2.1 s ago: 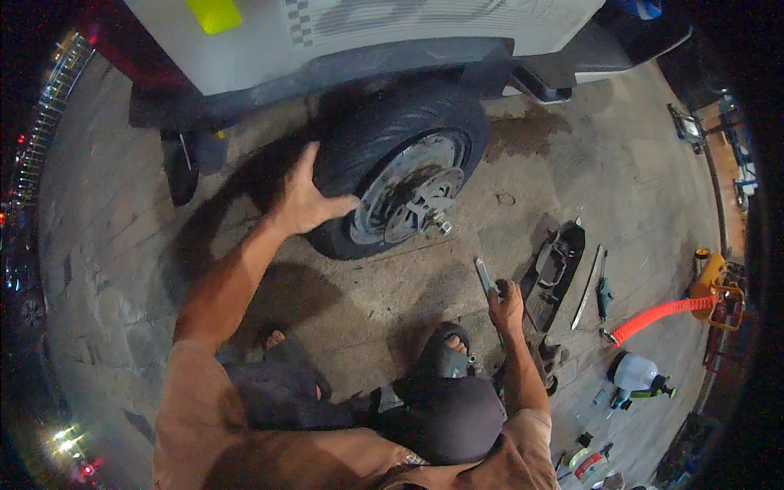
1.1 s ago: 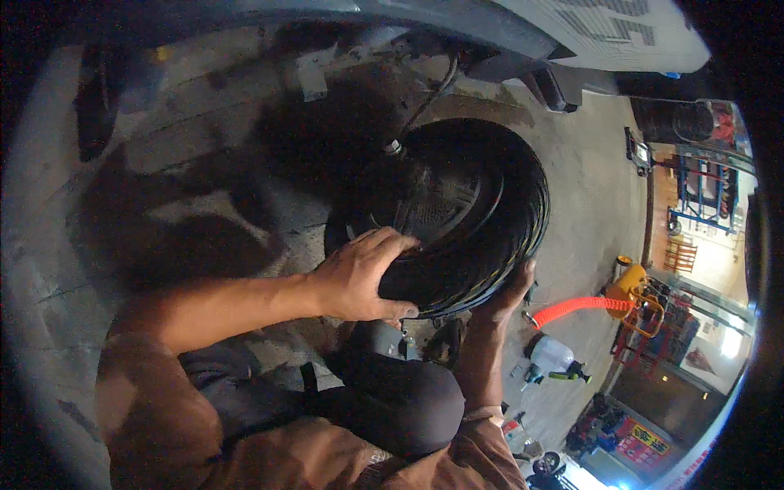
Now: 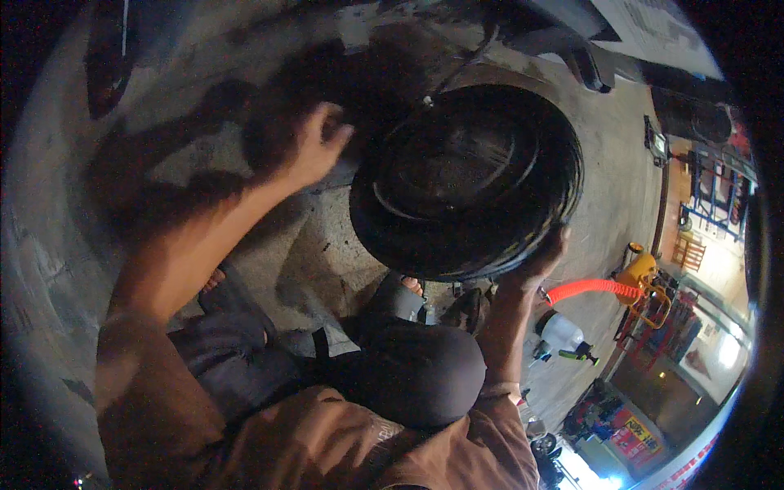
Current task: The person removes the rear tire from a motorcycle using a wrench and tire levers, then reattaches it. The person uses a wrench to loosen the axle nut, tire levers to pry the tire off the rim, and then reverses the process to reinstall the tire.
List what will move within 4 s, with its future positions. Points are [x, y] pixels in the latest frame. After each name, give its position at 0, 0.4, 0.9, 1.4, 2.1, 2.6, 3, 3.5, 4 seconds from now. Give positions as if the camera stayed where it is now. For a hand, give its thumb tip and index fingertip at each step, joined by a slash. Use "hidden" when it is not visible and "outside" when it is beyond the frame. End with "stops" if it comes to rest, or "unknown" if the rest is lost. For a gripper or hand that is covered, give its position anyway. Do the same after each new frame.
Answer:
scooter wheel with black tire: [466, 181] [476, 153] [385, 97] [379, 99] [444, 116] [468, 123] stops
orange coiled air hose: [592, 287] [592, 287] [592, 287] [567, 289] [636, 277] [593, 244] [595, 257] [599, 259] [600, 247]
left hand: [353, 131]/[343, 114] [449, 216]/[455, 92] [294, 108]/[307, 15] [331, 105]/[294, 27] [430, 126]/[386, 48] [477, 139]/[435, 54] [484, 144]/[437, 56] [485, 144]/[441, 61] [477, 138]/[434, 53]
right hand: [567, 226]/[540, 192] [505, 184]/[503, 139] [523, 282]/[524, 279] [534, 298]/[538, 292] [596, 265]/[611, 253] [501, 123]/[500, 113] [492, 114]/[494, 109] [479, 114]/[495, 108] [479, 106]/[494, 103]

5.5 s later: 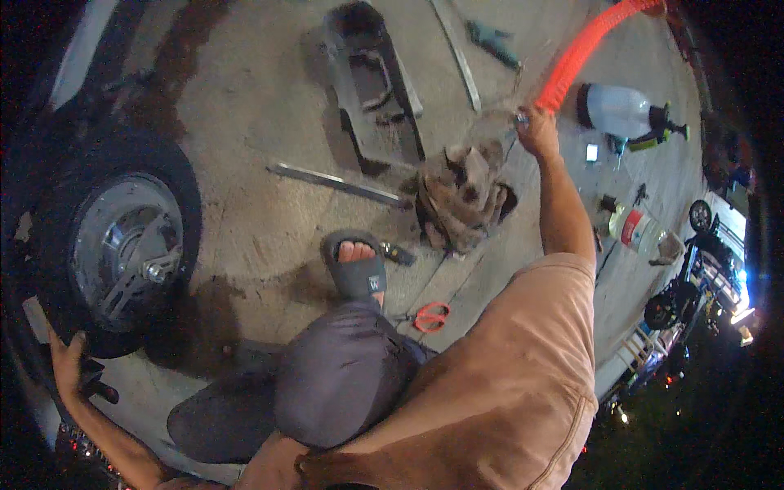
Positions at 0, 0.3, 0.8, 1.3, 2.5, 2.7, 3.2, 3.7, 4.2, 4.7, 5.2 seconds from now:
dirty brown rag: [463, 198] [463, 198] [488, 190] [455, 201] [455, 201] [455, 201] [455, 201] [485, 200] [569, 216] [551, 192] [484, 171]
black plastic swingarm cover: [374, 86] [374, 86] [374, 86] [374, 86] [402, 5] [416, 33] stops
small blue-handled screwdriver tool: hidden hidden hidden hidden [401, 129] [401, 129] [420, 171] [526, 198] [654, 250] [623, 212] [472, 196]
left hand: [78, 338]/[61, 311] [66, 328]/[48, 315] [67, 318]/[47, 315] [66, 350]/[52, 338] [83, 339]/[63, 330] [82, 341]/[60, 332] [81, 342]/[64, 333] [72, 339]/[62, 333] [76, 327]/[61, 322] [73, 319]/[54, 319] [58, 309]/[47, 309]
right hand: [522, 118]/[524, 109] [446, 246]/[442, 225] [493, 231]/[511, 208] [400, 185]/[418, 171] [451, 54]/[451, 53] [431, 93]/[432, 80] [418, 175]/[423, 154] [519, 202]/[529, 188] [638, 247]/[639, 236] [606, 209]/[611, 200] [475, 202]/[473, 180]

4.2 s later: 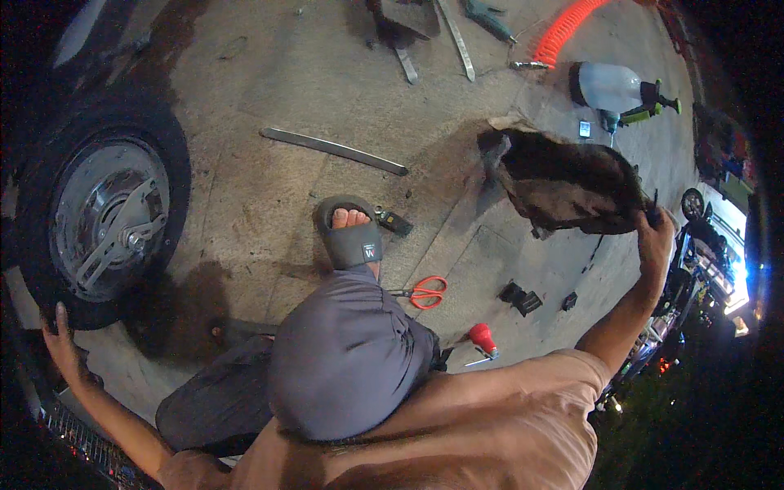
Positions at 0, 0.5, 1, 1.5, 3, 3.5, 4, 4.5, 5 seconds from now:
scooter wheel with black tire: [104, 211] [108, 211] [109, 212] [112, 215] [105, 222] [104, 227] [116, 240] [112, 233] [101, 221]
steel tire lever: [334, 149] [334, 149] [334, 149] [334, 149] [334, 149] [334, 149] [334, 149] [316, 146] [304, 79]
dirty brown rag: [566, 180] [547, 159] [481, 134] [488, 138] stops
small blue-handled screwdriver tool: [653, 213] [620, 176] [469, 154] [447, 353] [251, 250] [287, 285] [319, 268] hidden hidden
left hand: [59, 305]/[45, 304] [55, 296]/[38, 299] [40, 283]/[31, 287] [48, 271]/[34, 278] [44, 337]/[50, 310] [58, 356]/[55, 326] [57, 371]/[57, 339] [44, 337]/[49, 311] [135, 376]/[129, 369]
right hand: [637, 210]/[637, 201] [603, 173]/[607, 166] [471, 160]/[469, 138] [448, 363]/[443, 348] [250, 258]/[250, 249] [289, 287]/[282, 278] [318, 277]/[313, 253] [357, 162]/[365, 144] [338, 111]/[343, 101]

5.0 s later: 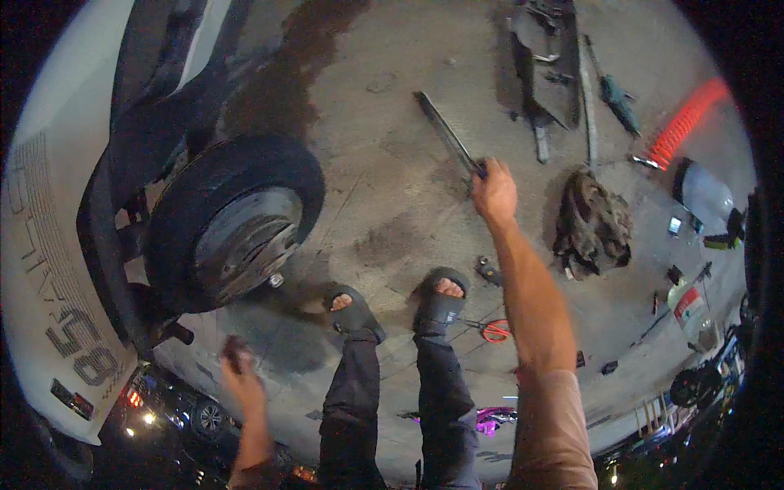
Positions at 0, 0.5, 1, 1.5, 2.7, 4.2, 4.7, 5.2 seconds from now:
steel tire lever: [450, 135] [461, 112] stops
dirty brown rag: [593, 223] [592, 221] [596, 239] [611, 216] [598, 227] [671, 331] [636, 275] [636, 275]
black plastic swingarm cover: [548, 61] [548, 61] [548, 61] [545, 47] [556, 37] stops
small blue-handled screwdriver tool: hidden hidden hidden [572, 134] [595, 240] hidden hidden hidden
teal air blow gun: [619, 104] [619, 104] [619, 104] [619, 104] [619, 104] [619, 104] [620, 110] [650, 75]
left hand: [244, 353]/[235, 344] [470, 411]/[470, 390] [476, 371]/[478, 359] [455, 359]/[458, 343] [474, 366]/[477, 354] [514, 363]/[508, 357] [494, 406]/[487, 395] [423, 339]/[412, 324]
right hand: [475, 174]/[480, 164] [580, 244]/[606, 220] [612, 273]/[622, 262] [559, 123]/[558, 132] [587, 247]/[602, 241] [681, 401]/[686, 393] [626, 151]/[631, 135] [646, 92]/[651, 85]

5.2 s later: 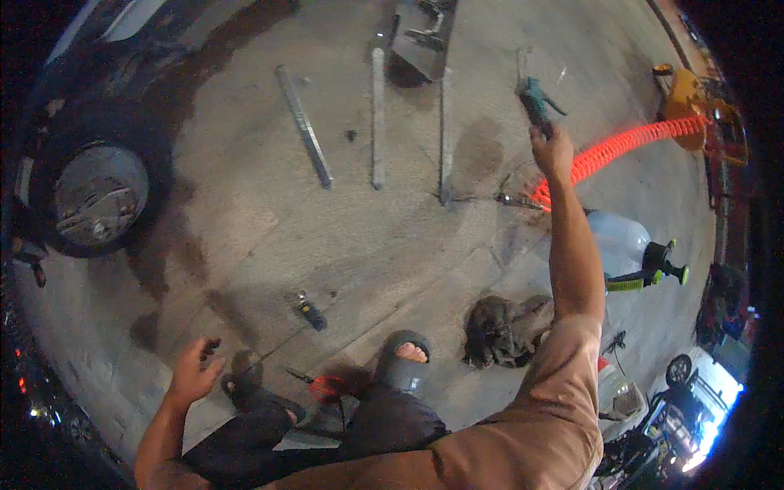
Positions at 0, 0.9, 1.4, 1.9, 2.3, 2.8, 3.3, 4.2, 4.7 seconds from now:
steel tire lever: [379, 116] [399, 106] hidden hidden hidden [423, 136] stops
small blue-handled screwdriver tool: hidden hidden hidden hidden hidden hidden [435, 250] outside outside
red oil can with thin spout: hidden hidden [357, 431] [362, 426] [370, 457] [364, 464] [351, 473] stops
left hand: [222, 363]/[216, 344] [221, 423]/[217, 417] [364, 437]/[353, 443] [376, 419]/[363, 423] [378, 457]/[380, 462] [362, 452]/[365, 454] [288, 453]/[288, 447] [190, 487]/[193, 481] unknown
right hand: [533, 128]/[543, 123] [452, 156]/[465, 138] [446, 153]/[450, 144] [385, 161]/[391, 150] [373, 165]/[380, 154] [377, 184]/[379, 172] [437, 265]/[438, 258] outside outside

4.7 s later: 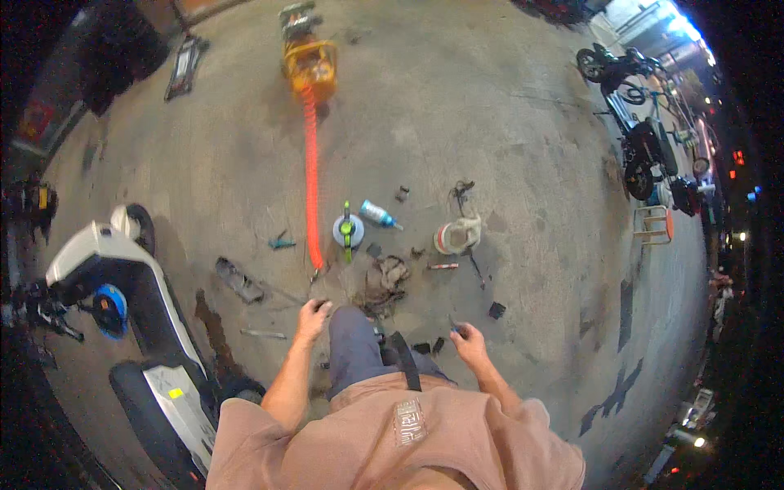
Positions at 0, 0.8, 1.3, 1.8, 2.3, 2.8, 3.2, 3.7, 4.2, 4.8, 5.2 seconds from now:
small blue-handled screwdriver tool: [458, 328] [393, 110] [379, 52] [410, 98] [308, 114] [300, 167] [288, 248] hidden hidden [463, 401] [403, 397]
left hand: [328, 303]/[328, 302] [386, 104]/[395, 115] [347, 75]/[348, 87] [402, 91]/[394, 104] [500, 169]/[500, 166] [489, 172]/[486, 171] [498, 225]/[497, 218] [534, 340]/[537, 330] [509, 467]/[515, 464] outside outside
right hand: [451, 336]/[455, 327] [385, 111]/[387, 110] [378, 56]/[374, 59] [413, 83]/[415, 92] [316, 116]/[317, 112] [300, 167]/[302, 166] [293, 250]/[297, 245] [368, 271]/[371, 263] [487, 385]/[490, 377] [459, 403]/[463, 401] [403, 402]/[405, 402]

